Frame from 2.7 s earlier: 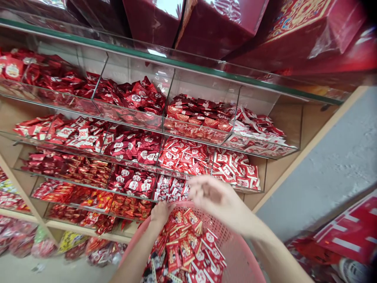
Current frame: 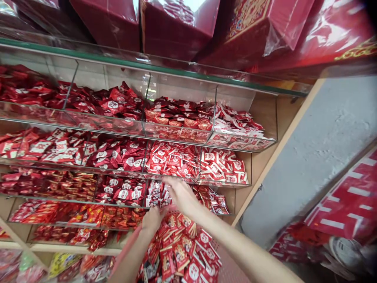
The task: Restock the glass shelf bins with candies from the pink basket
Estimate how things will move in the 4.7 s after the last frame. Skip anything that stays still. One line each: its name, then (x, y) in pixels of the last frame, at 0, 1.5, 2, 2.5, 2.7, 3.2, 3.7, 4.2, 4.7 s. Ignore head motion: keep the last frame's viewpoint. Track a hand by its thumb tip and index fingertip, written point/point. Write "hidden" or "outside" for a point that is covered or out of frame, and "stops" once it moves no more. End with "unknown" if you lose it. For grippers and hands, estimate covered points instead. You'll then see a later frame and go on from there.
pink plastic basket of candies: hidden (190, 282) (187, 272) (183, 252) (182, 244) (177, 229) (187, 275) outside (184, 256)
red and white candy packet: hidden (196, 219) (203, 237) hidden hidden hidden hidden hidden hidden
red and white candy packet: hidden hidden hidden hidden hidden (170, 166) (187, 188) (203, 246) hidden
right hand: (166, 187)/(162, 188) (202, 214)/(204, 206) (205, 246)/(200, 230) (161, 184)/(158, 189) (171, 157)/(173, 165) (171, 160)/(171, 163) (191, 188)/(196, 193) (206, 239)/(207, 242) (180, 194)/(182, 196)

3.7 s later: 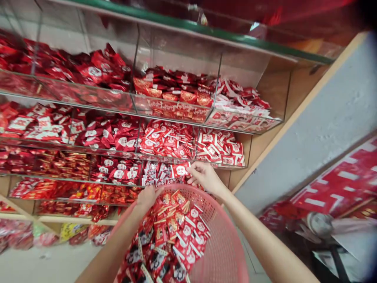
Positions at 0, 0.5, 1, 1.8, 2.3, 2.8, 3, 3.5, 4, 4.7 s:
pink plastic basket of candies: (180, 244) (178, 255) (177, 229) (173, 217) (172, 220) (174, 230) (172, 236) (177, 258) stops
red and white candy packet: (181, 170) (195, 221) hidden hidden hidden hidden hidden hidden hidden hidden
red and white candy packet: hidden hidden hidden hidden (168, 142) (177, 172) (181, 179) (198, 212) (192, 219) (191, 220)
right hand: (185, 170)/(190, 175) (199, 216)/(199, 218) (174, 175)/(177, 177) (160, 131)/(157, 134) (172, 134)/(171, 136) (185, 178)/(185, 177) (190, 183)/(191, 183) (202, 205)/(199, 207) (189, 216)/(191, 213) (186, 217)/(190, 215)

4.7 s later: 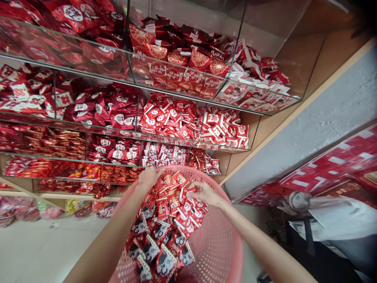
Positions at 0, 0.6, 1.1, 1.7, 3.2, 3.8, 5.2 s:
pink plastic basket of candies: (177, 230) (177, 228) (178, 225) (179, 211) (176, 228) (177, 227) (179, 208)
red and white candy packet: hidden hidden hidden hidden (189, 172) (185, 199) hidden
right hand: (186, 194)/(189, 192) (194, 197)/(195, 194) (194, 194)/(195, 186) (175, 130)/(178, 137) (193, 164)/(194, 166) (187, 207)/(182, 201) (168, 119)/(171, 106)

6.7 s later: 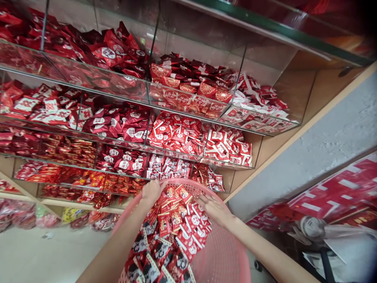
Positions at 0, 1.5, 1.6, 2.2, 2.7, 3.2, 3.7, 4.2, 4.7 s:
pink plastic basket of candies: (181, 239) (179, 226) (179, 228) (180, 241) (178, 244) (177, 244) (177, 244) (178, 236) (182, 226)
red and white candy packet: hidden (186, 148) (185, 159) (187, 184) (192, 188) (187, 211) (187, 218) (185, 212) (189, 218)
right hand: (206, 208)/(193, 200) (189, 153)/(183, 144) (188, 167)/(181, 154) (192, 184)/(186, 181) (186, 196)/(187, 187) (192, 218)/(183, 208) (193, 226)/(180, 216) (181, 219)/(177, 211) (175, 147)/(175, 147)

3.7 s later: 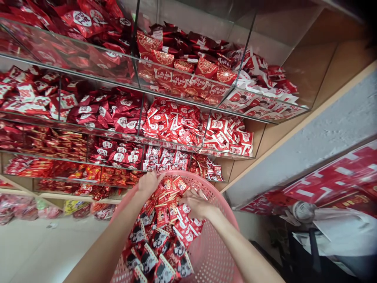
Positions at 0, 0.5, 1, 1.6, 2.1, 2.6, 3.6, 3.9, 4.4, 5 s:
pink plastic basket of candies: (176, 233) (176, 225) (180, 216) (181, 217) (178, 232) (179, 231) (179, 216) (179, 213) (177, 209) (179, 226)
red and white candy packet: hidden hidden hidden (179, 134) (188, 181) (199, 194) hidden hidden hidden hidden
red and white candy packet: hidden hidden hidden hidden hidden hidden hidden hidden (155, 124) (187, 163)
right hand: (191, 216)/(178, 207) (179, 211)/(174, 202) (171, 137)/(171, 137) (184, 127)/(184, 130) (195, 177)/(199, 177) (204, 190)/(207, 186) (204, 183)/(198, 185) (180, 146)/(175, 146) (154, 129)/(153, 134) (190, 156)/(190, 157)

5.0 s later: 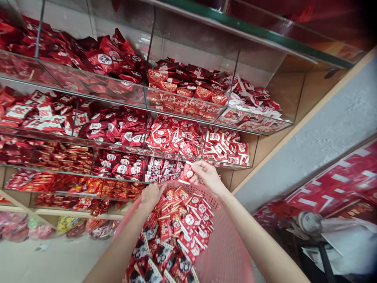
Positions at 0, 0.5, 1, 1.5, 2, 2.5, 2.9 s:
pink plastic basket of candies: (183, 240) (183, 243) (181, 223) (182, 218) (183, 225) (185, 246) (184, 250)
red and white candy packet: (190, 173) (199, 201) hidden hidden hidden hidden hidden
red and white candy packet: hidden hidden hidden (172, 135) (176, 136) (198, 194) (185, 223)
right hand: (192, 166)/(192, 168) (198, 205)/(199, 202) (200, 212)/(190, 198) (171, 132)/(175, 140) (183, 134)/(184, 138) (198, 184)/(201, 187) (182, 224)/(180, 222)

